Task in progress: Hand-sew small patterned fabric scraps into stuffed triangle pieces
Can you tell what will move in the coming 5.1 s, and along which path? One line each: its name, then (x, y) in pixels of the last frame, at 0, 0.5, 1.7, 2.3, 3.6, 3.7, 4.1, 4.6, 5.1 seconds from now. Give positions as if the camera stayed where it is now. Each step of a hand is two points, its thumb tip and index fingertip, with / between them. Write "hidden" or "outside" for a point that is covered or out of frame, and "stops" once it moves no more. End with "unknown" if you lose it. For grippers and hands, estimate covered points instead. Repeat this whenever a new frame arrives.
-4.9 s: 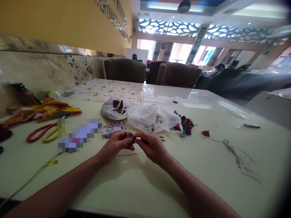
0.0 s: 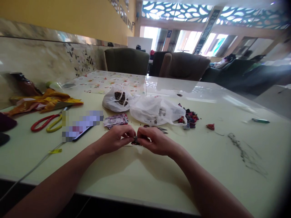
small dark patterned fabric piece: (135, 140) (135, 133) (135, 130) (137, 132) (137, 135) (137, 135) (136, 133) stops
left hand: (134, 138)/(133, 139) (136, 130)/(135, 129) (135, 128)/(132, 128) (135, 131)/(133, 131) (137, 134)/(135, 134) (137, 134)/(135, 134) (137, 133)/(136, 128) (134, 128)/(133, 127) (135, 129)/(133, 130)
right hand: (139, 140)/(144, 142) (137, 132)/(139, 136) (139, 131)/(135, 130) (141, 126)/(142, 130) (138, 131)/(140, 135) (138, 132)/(140, 135) (139, 132)/(141, 136) (140, 130)/(139, 130) (138, 134)/(137, 137)

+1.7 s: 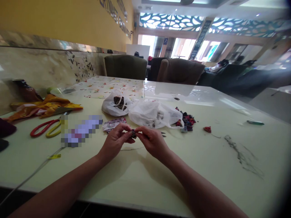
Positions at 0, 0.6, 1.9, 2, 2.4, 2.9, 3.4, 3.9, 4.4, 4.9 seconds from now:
small dark patterned fabric piece: (133, 134) (135, 136) (136, 139) (136, 139) (134, 137) (133, 135) (132, 136) (135, 139) stops
left hand: (133, 132)/(131, 132) (134, 135)/(132, 135) (135, 138)/(133, 138) (135, 138)/(133, 138) (135, 137)/(135, 132) (133, 132)/(132, 131) (133, 133)/(132, 134) (133, 137)/(133, 138) (132, 140)/(132, 143) (132, 140)/(130, 144)
right hand: (137, 134)/(134, 133) (139, 130)/(140, 134) (136, 135)/(139, 138) (136, 136)/(138, 139) (137, 136)/(139, 140) (138, 133)/(137, 134) (136, 138)/(135, 140) (139, 138)/(136, 141) (139, 140)/(139, 143) (138, 141)/(140, 143)

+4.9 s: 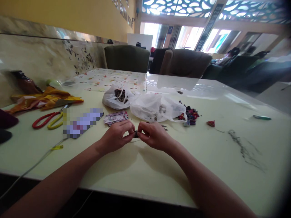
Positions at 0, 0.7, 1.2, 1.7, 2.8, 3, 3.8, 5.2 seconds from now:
small dark patterned fabric piece: (136, 134) (136, 128) (134, 130) (129, 125) (131, 129) (131, 130) (132, 134) (135, 132)
sewing needle with thread: (135, 141) (134, 141) (133, 141) (134, 136) (129, 142) (129, 142) (130, 142) (132, 141)
left hand: (134, 133)/(131, 137) (135, 128)/(136, 123) (135, 125)/(134, 126) (131, 120)/(130, 122) (135, 126)/(133, 125) (134, 128)/(132, 126) (130, 130)/(130, 132) (136, 129)/(135, 127)
right hand: (139, 134)/(141, 135) (139, 128)/(141, 132) (136, 130)/(139, 134) (140, 123)/(141, 122) (133, 132)/(134, 136) (132, 133)/(132, 137) (133, 133)/(134, 138) (137, 129)/(138, 133)

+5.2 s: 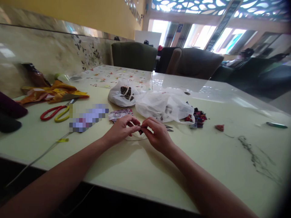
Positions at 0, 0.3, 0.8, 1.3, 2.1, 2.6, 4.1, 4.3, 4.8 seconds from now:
small dark patterned fabric piece: (140, 130) (140, 130) (141, 129) (140, 128) (139, 126) stops
sewing needle with thread: (137, 139) (138, 139) (138, 139) (138, 139) (140, 134) stops
right hand: (143, 127)/(144, 132) (143, 126)/(144, 131) (143, 126)/(143, 129) (144, 126)/(143, 130) (147, 122)/(144, 125) (145, 125)/(145, 130) (144, 126)/(143, 129) (148, 122)/(147, 124) (145, 125)/(142, 125)

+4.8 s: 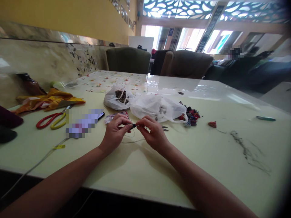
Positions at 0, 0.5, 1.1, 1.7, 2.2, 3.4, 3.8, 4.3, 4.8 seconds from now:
small dark patterned fabric piece: (133, 127) (131, 127) (133, 126) (134, 130) (134, 129) (126, 120) (128, 126) (129, 139) (129, 139)
small dark thread snips: (164, 128) (164, 128) (164, 128) (164, 128) (164, 128) (164, 128) (164, 128) (164, 128) (151, 131)
sewing needle with thread: (134, 137) (134, 137) (135, 138) (135, 140) (134, 140) (145, 139) (173, 137) (165, 138) (139, 141)
left hand: (133, 125)/(132, 126) (133, 125)/(132, 126) (133, 125)/(132, 125) (136, 127)/(134, 129) (136, 127)/(134, 126) (126, 118)/(126, 118) (129, 125)/(128, 124) (134, 139)/(130, 137) (133, 138)/(130, 137)
right hand: (139, 126)/(136, 127) (137, 128)/(134, 128) (138, 126)/(139, 125) (137, 128)/(138, 131) (137, 128)/(138, 131) (146, 121)/(152, 124) (179, 127)/(181, 131) (197, 129)/(196, 131) (161, 135)/(158, 132)

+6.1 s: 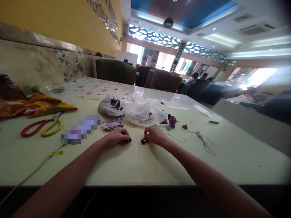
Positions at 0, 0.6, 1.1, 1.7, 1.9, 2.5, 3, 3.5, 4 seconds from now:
small dark patterned fabric piece: (128, 140) (129, 141) (129, 140) (129, 140) (129, 139) (129, 138) (121, 122) (112, 119) (115, 119)
small dark thread snips: (145, 140) (141, 136) (150, 137) (170, 136) (173, 133) (186, 120) (179, 133) (186, 143) (195, 145)
sewing needle with thread: (138, 142) (138, 142) (141, 137) (149, 137) (150, 137) (153, 131) (149, 129) (155, 130) (145, 134)
left hand: (133, 139)/(129, 138) (132, 140)/(130, 139) (132, 139)/(129, 138) (133, 138)/(130, 138) (132, 138)/(130, 137) (133, 137)/(130, 137) (121, 119)/(120, 119) (112, 115)/(111, 114) (116, 115)/(113, 115)
right hand: (147, 133)/(147, 134) (147, 131)/(146, 130) (151, 134)/(149, 130) (169, 131)/(165, 130) (170, 126)/(167, 125) (183, 114)/(182, 112) (170, 124)/(170, 126) (171, 134)/(172, 138) (177, 137)/(176, 138)

